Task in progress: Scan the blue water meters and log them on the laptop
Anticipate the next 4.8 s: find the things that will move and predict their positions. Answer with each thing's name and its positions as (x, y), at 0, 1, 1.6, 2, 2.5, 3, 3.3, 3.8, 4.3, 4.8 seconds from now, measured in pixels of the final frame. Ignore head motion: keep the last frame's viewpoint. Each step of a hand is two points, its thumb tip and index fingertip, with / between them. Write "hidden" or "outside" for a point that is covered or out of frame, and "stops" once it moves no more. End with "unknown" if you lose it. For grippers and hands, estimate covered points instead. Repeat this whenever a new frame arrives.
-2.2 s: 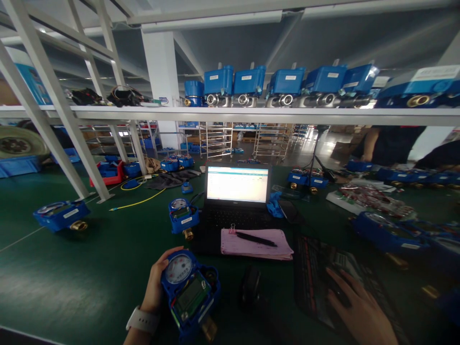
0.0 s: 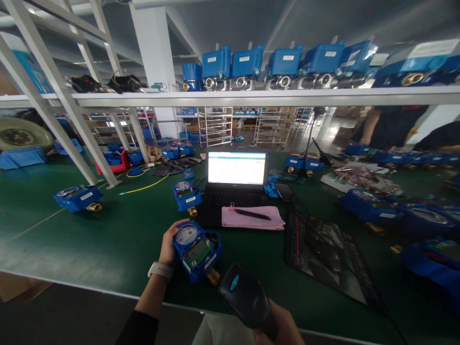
black handheld barcode scanner: (248, 299) (249, 254) (249, 247) stops
black computer mouse: (330, 257) (330, 257) (318, 247) (321, 247) (321, 247) (319, 250) (319, 250) (318, 250) (320, 248) (320, 247)
right hand: (252, 334)/(246, 321) (257, 268)/(251, 248) (313, 247)/(312, 235) (316, 246)/(314, 236) (315, 247)/(314, 235) (313, 249)/(310, 238) (313, 249)/(309, 238) (312, 250)/(308, 237) (315, 248)/(312, 236) (316, 247)/(315, 235)

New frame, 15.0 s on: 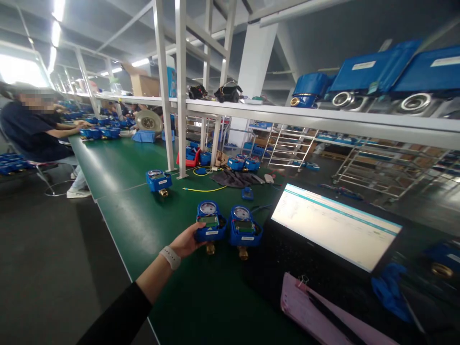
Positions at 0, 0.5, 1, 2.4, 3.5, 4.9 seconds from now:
left hand: (206, 224)/(207, 224) (208, 230)/(209, 230) (200, 248)/(193, 240) (220, 275)/(230, 263) (220, 275)/(229, 262) (221, 278)/(231, 264)

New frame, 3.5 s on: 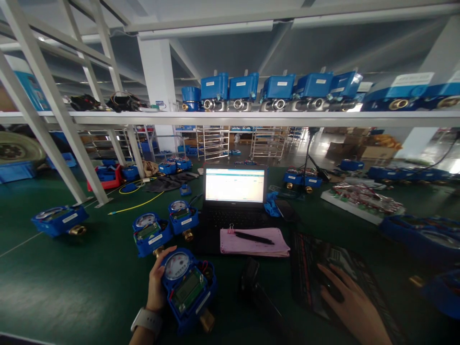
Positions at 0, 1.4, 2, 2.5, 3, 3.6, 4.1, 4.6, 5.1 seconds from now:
black handheld barcode scanner: (252, 284) (266, 289) (257, 291) (249, 291) (247, 286) stops
black computer mouse: (331, 285) (348, 298) (348, 298) (348, 298) (332, 287) stops
right hand: (323, 283)/(317, 266) (272, 330)/(261, 307) unknown

